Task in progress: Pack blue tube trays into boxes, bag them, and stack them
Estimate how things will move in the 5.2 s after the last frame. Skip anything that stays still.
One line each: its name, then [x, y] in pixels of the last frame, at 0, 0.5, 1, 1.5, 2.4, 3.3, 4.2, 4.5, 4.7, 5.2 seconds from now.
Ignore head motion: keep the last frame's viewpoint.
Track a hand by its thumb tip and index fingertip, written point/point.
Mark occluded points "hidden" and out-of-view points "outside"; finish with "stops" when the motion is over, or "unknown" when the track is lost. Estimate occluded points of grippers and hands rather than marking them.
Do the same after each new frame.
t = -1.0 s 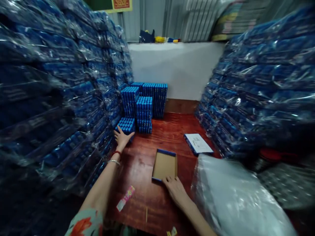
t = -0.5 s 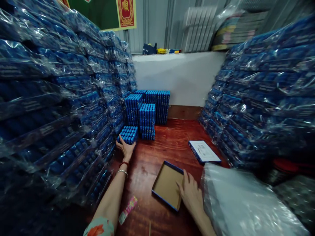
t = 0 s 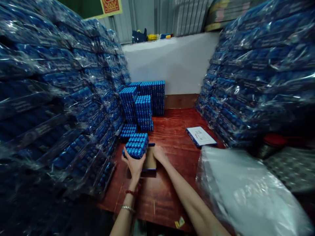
shallow blue cardboard box with white base: [147, 161] [152, 175] [162, 193] [165, 187] [170, 188] [170, 193] [170, 193] [170, 204] [172, 222] [173, 221]
tray of blue tubes: [136, 145] [152, 166] [163, 185] [165, 180] [171, 181] [170, 187] [170, 187] [169, 197] [171, 218] [172, 218]
clear plastic bag: hidden hidden hidden hidden [250, 194] [219, 178] [156, 139] [161, 157] [162, 169] [160, 164]
left hand: [143, 154]/[124, 148] [160, 184]/[140, 167] [160, 174]/[154, 162] [156, 169]/[149, 159] [171, 188]/[157, 167] [199, 167]/[204, 171] [149, 153]/[149, 153] [153, 172]/[155, 175] [153, 183]/[156, 184] [154, 180]/[154, 182]
right hand: [156, 150]/[155, 148] [166, 164]/[164, 159] [176, 176]/[170, 164] [176, 165]/[178, 154] [247, 200]/[245, 207] [212, 169]/[208, 162] [179, 151]/[176, 149] [178, 171]/[175, 174] [182, 182]/[179, 185] [180, 180]/[179, 182]

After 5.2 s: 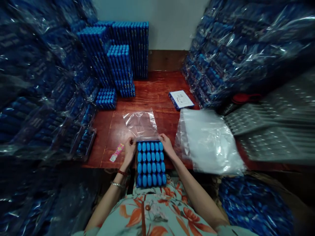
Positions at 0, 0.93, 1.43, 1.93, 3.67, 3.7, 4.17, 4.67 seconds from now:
shallow blue cardboard box with white base: [151, 165] [151, 165] [151, 165] [151, 165] [151, 165] [151, 165] [145, 131] [143, 134]
tray of blue tubes: [151, 164] [151, 164] [151, 164] [151, 164] [151, 164] [151, 164] [143, 125] [143, 121]
clear plastic bag: [141, 127] [140, 128] [147, 129] [145, 149] [140, 140] [140, 140] [146, 128] [145, 122]
left hand: [136, 140]/[136, 141] [135, 146]/[135, 141] [135, 146]/[137, 147] [130, 175]/[137, 173] unknown
right hand: [159, 137]/[158, 138] [163, 140]/[161, 142] [163, 147]/[161, 150] [167, 168]/[162, 168] unknown

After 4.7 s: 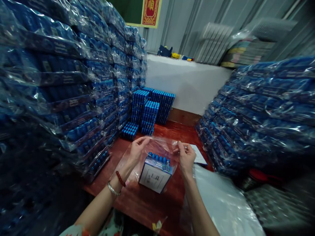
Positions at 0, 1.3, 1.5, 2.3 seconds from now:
clear plastic bag: [157, 163] [156, 165] [157, 164] [157, 170]
left hand: [149, 139]/[150, 139] [145, 136]/[149, 139] [146, 135]/[150, 138] [154, 188]/[159, 192]

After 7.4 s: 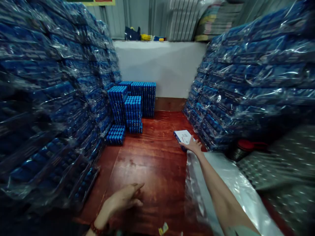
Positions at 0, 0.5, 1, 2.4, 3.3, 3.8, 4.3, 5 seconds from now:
shallow blue cardboard box with white base: [185, 138] [137, 183] [151, 178] [159, 187] [169, 194] [167, 204] [169, 204] [160, 196]
tray of blue tubes: [116, 134] [116, 134] [116, 134] [130, 176] [142, 186] [166, 196] [168, 196] [161, 188]
right hand: [180, 142]/[192, 136] [143, 191]/[144, 164] [135, 198]/[123, 189] [173, 189]/[171, 175] [146, 194]/[158, 173] [178, 196]/[180, 180] [184, 197]/[182, 182] [211, 203]/[213, 199]

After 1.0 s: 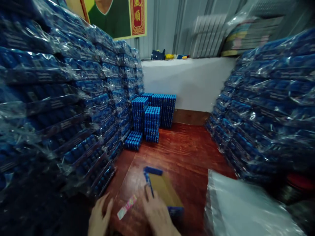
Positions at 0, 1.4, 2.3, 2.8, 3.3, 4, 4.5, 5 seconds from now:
shallow blue cardboard box with white base: [164, 191] [172, 205] [182, 213] [180, 226] [183, 227] [173, 214] stops
tray of blue tubes: [133, 140] [143, 183] [154, 196] [180, 217] [182, 218] [173, 206] stops
left hand: [112, 199]/[114, 193] [148, 204]/[123, 187] [145, 192]/[145, 178] [171, 209]/[162, 190] [183, 214]/[177, 192] outside/[199, 228] outside/[237, 213] unknown
right hand: [146, 207]/[135, 193] [189, 212]/[187, 196] [158, 205]/[172, 186] [194, 221]/[197, 202] [201, 224]/[200, 205] outside [252, 234]/outside [248, 230]/[237, 218]

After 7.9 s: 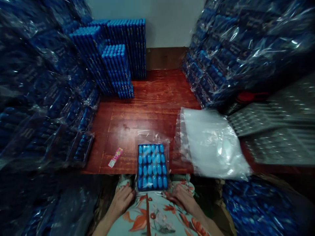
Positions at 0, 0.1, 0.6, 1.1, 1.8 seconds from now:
shallow blue cardboard box with white base: [152, 168] [152, 168] [151, 157] [148, 143] [143, 144]
tray of blue tubes: [152, 167] [152, 167] [151, 149] [147, 131] [136, 130]
clear plastic bag: [153, 162] [153, 161] [152, 157] [149, 130] [140, 133]
left hand: [128, 193]/[134, 191] [132, 191]/[133, 184] [132, 168]/[132, 169] [125, 117]/[130, 117] [121, 111]/[130, 111]
right hand: [171, 195]/[170, 195] [170, 199]/[170, 187] [173, 160]/[169, 161] [172, 108]/[172, 113] [121, 114]/[121, 112]

